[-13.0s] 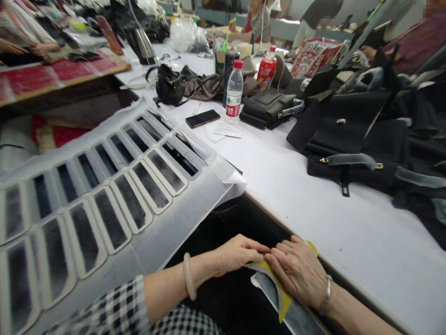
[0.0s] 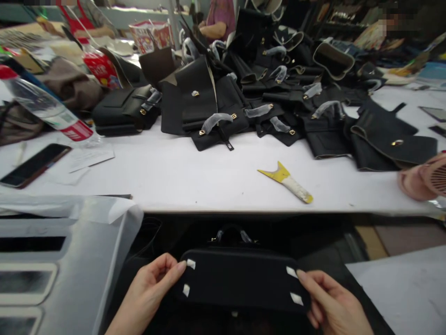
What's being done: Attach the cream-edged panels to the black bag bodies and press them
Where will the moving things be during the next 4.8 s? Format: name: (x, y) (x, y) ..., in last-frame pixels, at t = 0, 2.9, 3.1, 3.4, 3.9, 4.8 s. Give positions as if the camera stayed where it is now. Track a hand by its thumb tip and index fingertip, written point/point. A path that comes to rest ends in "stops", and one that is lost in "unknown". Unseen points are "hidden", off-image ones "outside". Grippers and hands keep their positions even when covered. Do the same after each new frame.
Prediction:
left hand: (183, 262)/(171, 281) (183, 262)/(173, 280) (182, 264)/(173, 281) (183, 263)/(172, 280) (182, 273)/(202, 261) (195, 276)/(200, 246)

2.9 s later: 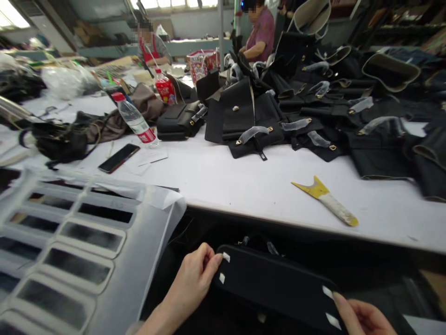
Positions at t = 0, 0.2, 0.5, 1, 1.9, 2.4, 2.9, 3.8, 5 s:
black bag body with base panel: (273, 290) (271, 291) (270, 287) (272, 289) (275, 286) (276, 284) (269, 280) (265, 276) (146, 290)
left hand: (219, 253)/(209, 268) (219, 255)/(208, 269) (219, 255)/(207, 268) (218, 263)/(236, 257) (229, 269)/(235, 243) (229, 258)/(232, 247) (224, 254)/(229, 245) (224, 254)/(227, 244) unknown

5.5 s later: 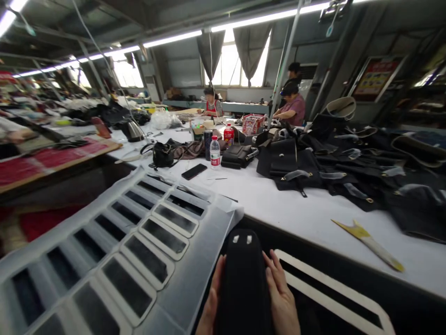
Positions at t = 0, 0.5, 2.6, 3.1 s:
black bag body with base panel: (243, 287) (265, 302) (277, 307) outside
left hand: (212, 291)/(222, 261) (255, 294)/(250, 266) (226, 254)/(223, 231) outside/(273, 300)
right hand: (269, 266)/(264, 254) (277, 294)/(280, 275) unknown

